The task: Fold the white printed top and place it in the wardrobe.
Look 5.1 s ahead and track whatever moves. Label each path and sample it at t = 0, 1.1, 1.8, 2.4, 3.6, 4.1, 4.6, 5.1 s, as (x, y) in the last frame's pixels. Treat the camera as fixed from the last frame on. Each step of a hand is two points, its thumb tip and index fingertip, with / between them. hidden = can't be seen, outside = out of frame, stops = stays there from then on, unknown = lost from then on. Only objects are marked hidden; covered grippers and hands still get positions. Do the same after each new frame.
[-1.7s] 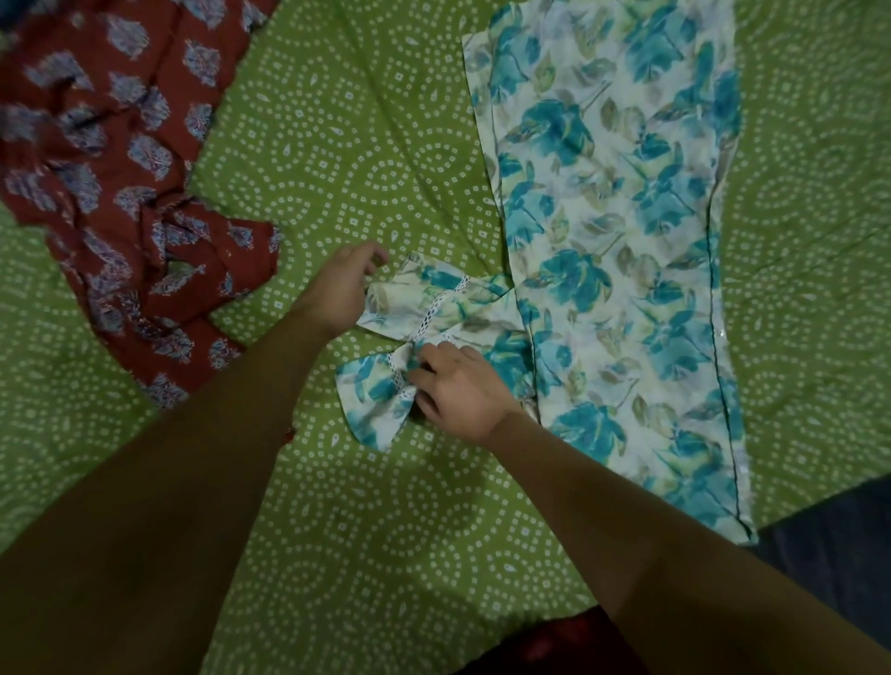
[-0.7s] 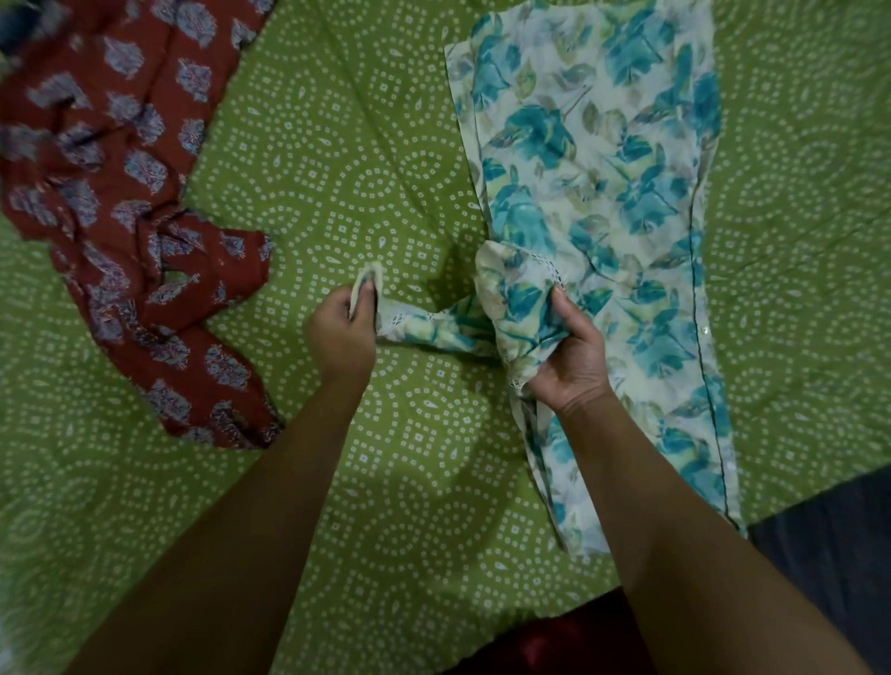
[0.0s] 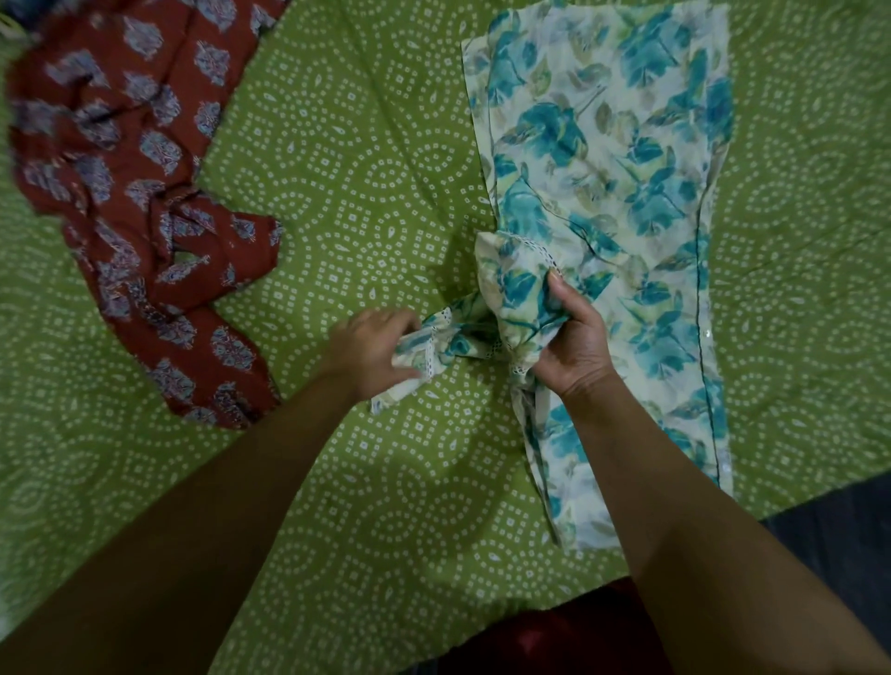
white top with teal flowers: (613, 264) (603, 278) (598, 277) (595, 275) (609, 266) (603, 267) (603, 265) (609, 186)
left hand: (425, 372)/(415, 326) (363, 362)/(329, 333) (357, 371)/(359, 382) (363, 396)/(354, 394) (592, 362)/(553, 314) (570, 336)/(540, 283) (532, 429)/(573, 383) (524, 282)/(539, 286)
right hand: (537, 278)/(506, 261) (468, 297)/(463, 321) (520, 288)/(502, 279) (503, 265)/(502, 259) (672, 340)/(667, 341) (668, 339)/(667, 339) (722, 415)/(663, 394) (686, 279)/(672, 300)

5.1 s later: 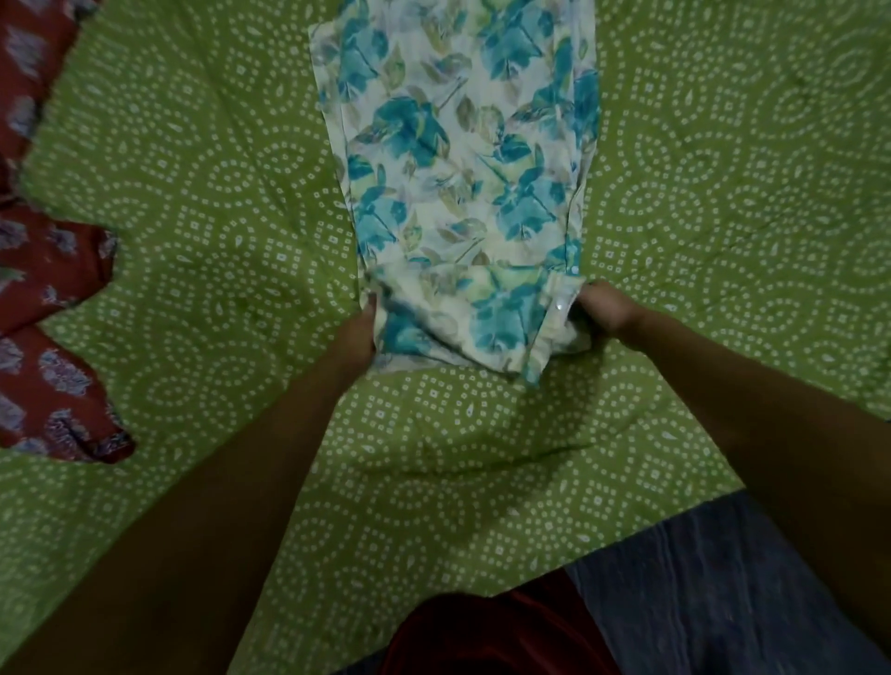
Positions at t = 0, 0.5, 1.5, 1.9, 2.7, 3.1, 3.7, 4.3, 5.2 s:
white top with teal flowers: (466, 188) (465, 189) (461, 277) (464, 204) (463, 211) (460, 306) (458, 299) (454, 300) hidden
left hand: (380, 294)/(404, 296) (411, 313)/(406, 327) (388, 376)/(436, 325) (367, 214)/(410, 224) (393, 269)/(400, 261) (377, 286)/(382, 284) (459, 288)/(454, 245) (397, 333)/(356, 290) (114, 537)/(312, 447)
right hand: (554, 287)/(545, 309) (558, 302)/(552, 319) (554, 348)/(497, 327) (550, 247)/(531, 251) (538, 254)/(535, 258) (535, 278)/(547, 287) (466, 294)/(474, 248) (517, 308)/(562, 271) unknown

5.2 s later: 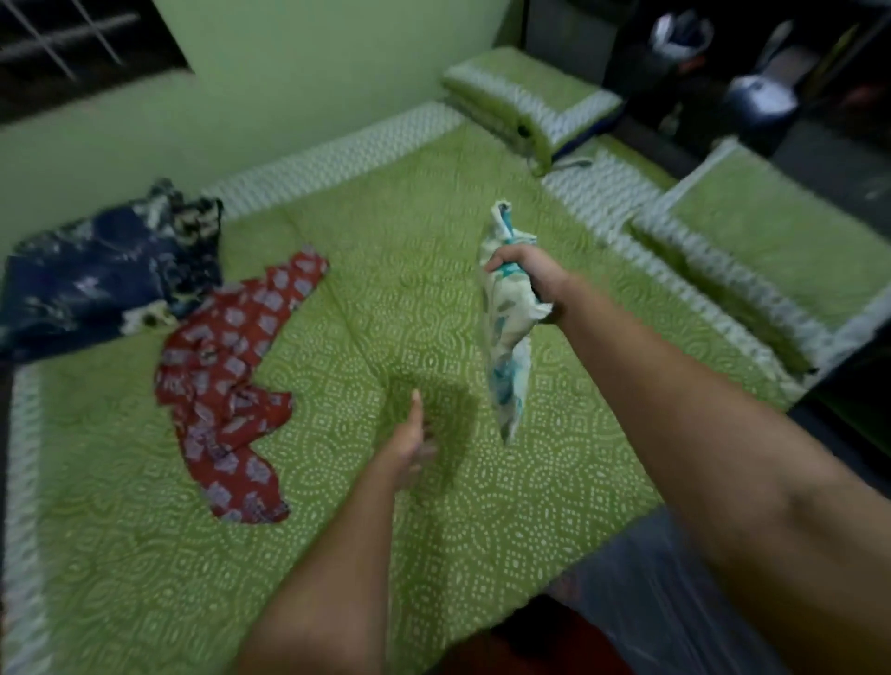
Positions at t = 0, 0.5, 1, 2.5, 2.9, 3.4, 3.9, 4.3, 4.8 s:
white top with teal flowers: (510, 317) outside outside hidden hidden hidden hidden hidden hidden
left hand: (418, 380)/(430, 407) outside/(857, 219) outside unknown
right hand: (503, 272)/(504, 282) outside outside unknown

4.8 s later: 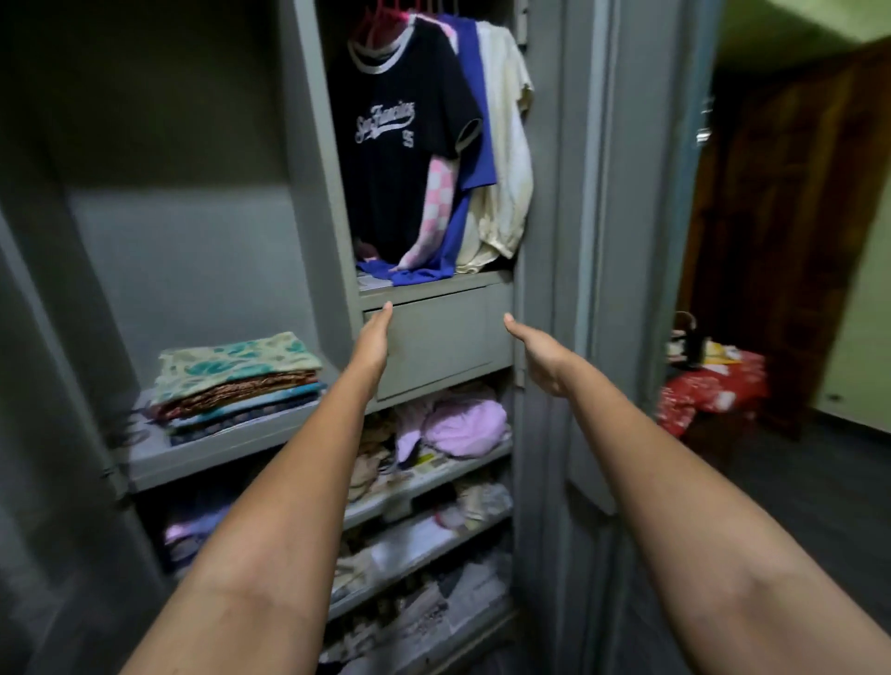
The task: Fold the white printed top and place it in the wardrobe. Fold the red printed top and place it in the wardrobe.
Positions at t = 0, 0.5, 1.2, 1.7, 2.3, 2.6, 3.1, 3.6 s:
left hand: (398, 305)/(396, 312) (743, 309)/(714, 326) outside outside outside outside outside unknown
right hand: (510, 314)/(519, 323) outside outside outside outside outside outside unknown

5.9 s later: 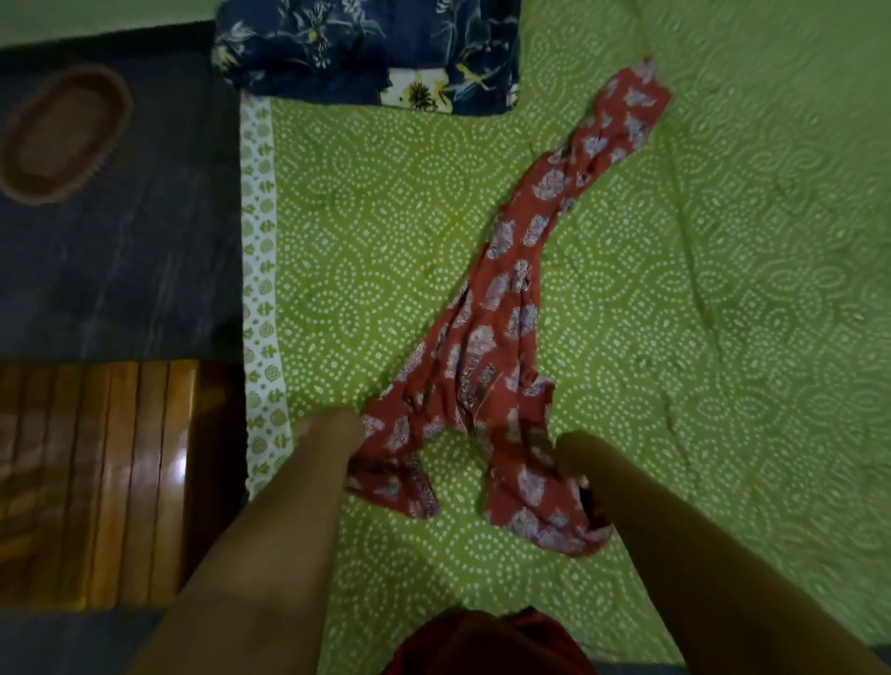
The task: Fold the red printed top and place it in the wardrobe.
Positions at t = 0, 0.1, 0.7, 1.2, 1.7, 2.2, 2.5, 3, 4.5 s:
red printed top: hidden (493, 339) (500, 333) (461, 431) (498, 427) (850, 481) (804, 458) (847, 443) (794, 438)

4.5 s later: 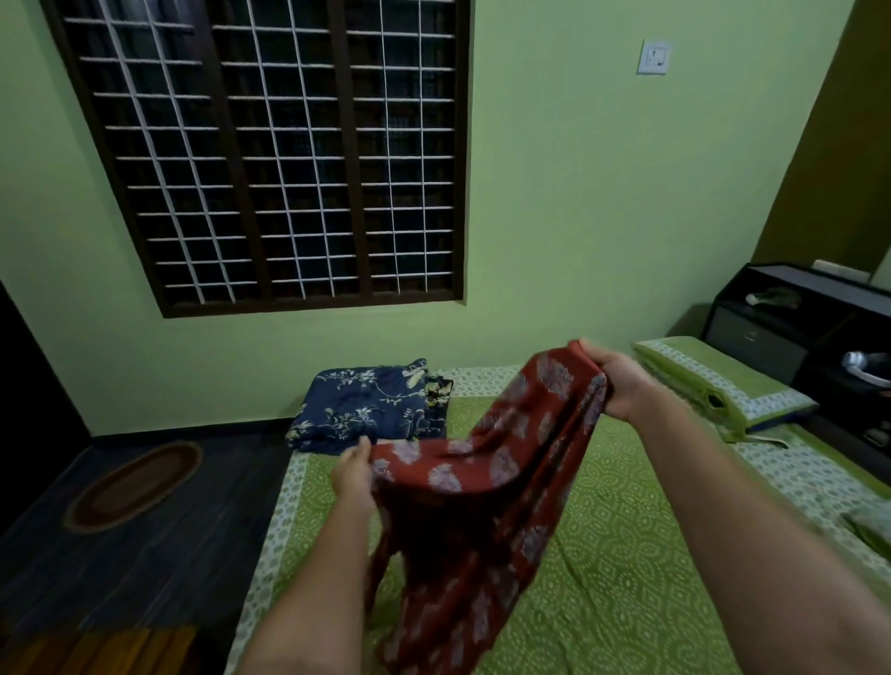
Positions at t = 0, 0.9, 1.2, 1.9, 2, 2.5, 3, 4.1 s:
red printed top: (473, 515) (458, 527) (455, 531) (457, 436) (460, 420) (535, 363) (533, 393) (455, 442)
left hand: (361, 434)/(372, 450) (317, 423)/(323, 422) (323, 442)/(317, 437) (306, 292)/(305, 297) (276, 247)/(273, 255) (547, 153)/(539, 146) (494, 178)/(497, 172) (429, 252)/(428, 258)
right hand: (577, 350)/(563, 368) (564, 397)/(568, 403) (568, 410)/(580, 407) (602, 293)/(606, 299) (640, 255)/(641, 259) (536, 130)/(528, 131) (508, 178)/(510, 185) (430, 399)/(486, 386)

